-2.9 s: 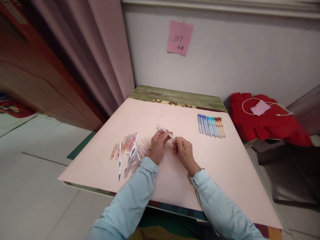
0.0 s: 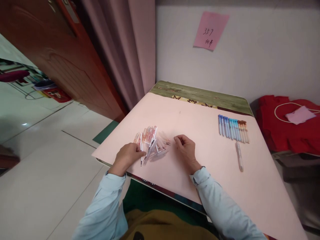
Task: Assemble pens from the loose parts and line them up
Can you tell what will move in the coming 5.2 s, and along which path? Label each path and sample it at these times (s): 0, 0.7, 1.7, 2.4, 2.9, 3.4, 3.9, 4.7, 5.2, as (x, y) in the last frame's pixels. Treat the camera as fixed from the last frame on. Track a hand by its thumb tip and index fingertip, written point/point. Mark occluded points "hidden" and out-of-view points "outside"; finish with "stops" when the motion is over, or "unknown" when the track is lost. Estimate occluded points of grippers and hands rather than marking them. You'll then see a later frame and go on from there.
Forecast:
pile of loose pen parts: (151, 143) (151, 145) (166, 125) stops
white ink refill: hidden hidden hidden hidden hidden (198, 130) (195, 132) (181, 129) (183, 132)
left hand: (145, 153)/(139, 156) (147, 163)/(142, 134) (165, 139)/(160, 119) (150, 122)/(154, 120) (149, 122)/(153, 121) (152, 128)/(153, 128) (163, 141)/(167, 141) (167, 130)/(168, 132) (166, 130)/(165, 131)
right hand: (176, 138)/(175, 141) (154, 162)/(159, 136) (172, 133)/(175, 119) (180, 115)/(179, 109) (165, 126)/(167, 129) (197, 131)/(197, 132) (195, 135)/(196, 136) (194, 135)/(191, 136) (196, 137)/(194, 138)

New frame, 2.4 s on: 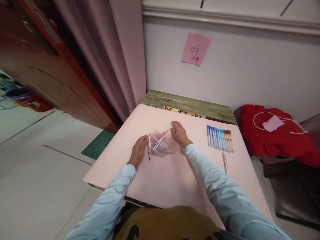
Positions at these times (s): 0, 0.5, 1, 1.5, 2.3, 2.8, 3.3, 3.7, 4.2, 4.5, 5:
translucent pen barrel: hidden hidden hidden hidden (157, 152) (157, 152) (157, 154) (159, 160) (149, 157) (144, 157) (141, 157)
white ink refill: hidden hidden (190, 147) (187, 149) (175, 153) (176, 156) (175, 158) (167, 163) (160, 154) (153, 151) (151, 152)
left hand: (144, 142)/(147, 137) (143, 142)/(147, 139) (147, 149)/(147, 147) (158, 160)/(162, 158) (161, 156)/(162, 156) (161, 156)/(159, 156) (161, 157)/(159, 156) (159, 156)/(158, 158) (146, 156)/(147, 156) (139, 159)/(143, 156) (136, 160)/(140, 155)
right hand: (173, 130)/(171, 124) (159, 143)/(161, 145) (189, 148)/(189, 148) (188, 152)/(188, 152) (186, 158)/(183, 159) (189, 161)/(186, 162) (189, 163)/(187, 165) (178, 168)/(176, 168) (178, 149)/(177, 149) (171, 148)/(169, 149) (166, 159)/(165, 154)

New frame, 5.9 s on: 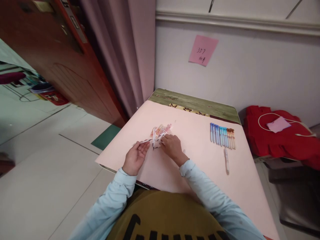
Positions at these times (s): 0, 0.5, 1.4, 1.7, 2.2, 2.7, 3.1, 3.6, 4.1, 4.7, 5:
translucent pen barrel: (144, 141) (148, 141) (151, 139) (152, 139) (158, 140) (164, 141) stops
white ink refill: (153, 139) (159, 141) (163, 142) (163, 142) hidden hidden hidden hidden hidden hidden hidden
left hand: (140, 143)/(143, 141) (148, 140)/(152, 140) (154, 137)/(156, 140) (155, 138)/(157, 140) (158, 137)/(160, 140) (166, 139)/(167, 140) (166, 140)/(166, 140) (166, 140)/(167, 141) (167, 140)/(168, 141) stops
right hand: (162, 143)/(162, 143) (179, 148)/(178, 146) (180, 149)/(179, 145) (179, 149)/(179, 145) (178, 150)/(178, 146) (176, 148)/(177, 147) (175, 150)/(178, 146) (177, 148)/(176, 151) (176, 149)/(175, 152) (174, 150)/(175, 152) (178, 147)/(175, 156)

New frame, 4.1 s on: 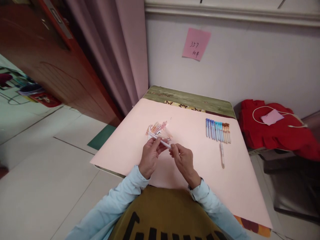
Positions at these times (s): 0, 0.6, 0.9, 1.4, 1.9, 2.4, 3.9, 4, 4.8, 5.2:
translucent pen barrel: (160, 140) (160, 140) (160, 140) (161, 138) (161, 140) (158, 150) (157, 149) (157, 149) stops
translucent pen tip section: (170, 147) (170, 147) (169, 146) (174, 146) (170, 147) (163, 157) (171, 150) (172, 150) (175, 150) (180, 150)
left hand: (161, 138)/(162, 139) (161, 138)/(163, 139) (162, 139)/(164, 139) (161, 137)/(152, 129) (157, 136)/(150, 131) (159, 146)/(158, 146) (158, 148)/(160, 145) stops
right hand: (170, 147)/(170, 150) (169, 148)/(170, 149) (173, 144)/(170, 154) (171, 148)/(173, 145) (171, 149)/(171, 147) (165, 157)/(162, 162) (169, 151)/(170, 149) (169, 151)/(171, 146) (173, 152)/(174, 149) (180, 149)/(181, 148)

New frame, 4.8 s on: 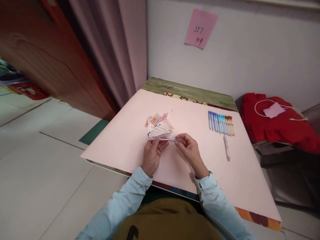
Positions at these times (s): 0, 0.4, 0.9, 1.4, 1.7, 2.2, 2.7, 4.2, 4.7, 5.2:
white ink refill: (168, 140) (168, 139) (169, 139) (170, 137) (188, 130) (185, 136) hidden (180, 135) (178, 137) (175, 140)
translucent pen tip section: (178, 141) (184, 140) (178, 143) (179, 140) hidden hidden hidden (189, 138) (187, 143) (185, 144)
left hand: (159, 137)/(160, 137) (157, 137)/(159, 136) (162, 136)/(161, 135) (154, 131)/(156, 132) (157, 134)/(159, 134) (162, 139)/(162, 138) (163, 138)/(164, 138) (159, 135)/(162, 135) (160, 133)/(162, 135) (162, 134)/(163, 135)
right hand: (176, 142)/(177, 139) (184, 139)/(184, 139) (174, 144)/(174, 142) (179, 140)/(176, 140) (190, 133)/(186, 132) (184, 119)/(183, 120) (171, 110)/(171, 110) (191, 137)/(191, 136) (186, 143)/(185, 141) (184, 146)/(183, 143)

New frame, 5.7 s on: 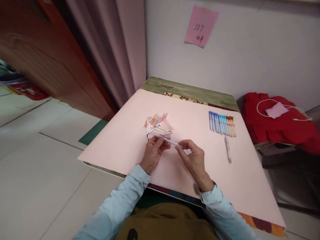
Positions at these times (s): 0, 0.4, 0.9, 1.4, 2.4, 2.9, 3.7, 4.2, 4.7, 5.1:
translucent pen barrel: (162, 137) (163, 138) (165, 140) (165, 141) (166, 142) (168, 144) (223, 145) stops
translucent pen tip section: (179, 146) (177, 146) (175, 146) (175, 147) (173, 147) (173, 150) hidden hidden hidden hidden
left hand: (164, 138)/(164, 138) (163, 138)/(163, 137) (165, 139)/(165, 138) (164, 139)/(164, 138) (165, 140)/(165, 139) (167, 141)/(167, 141) (173, 142)/(173, 144) stops
right hand: (178, 147)/(180, 146) (176, 147)/(177, 148) (179, 144)/(176, 153) (177, 146)/(175, 151) (175, 148)/(175, 153) (173, 150)/(174, 151) (225, 153)/(226, 155) (232, 151)/(236, 151) (228, 154)/(231, 152) (230, 152)/(233, 150)

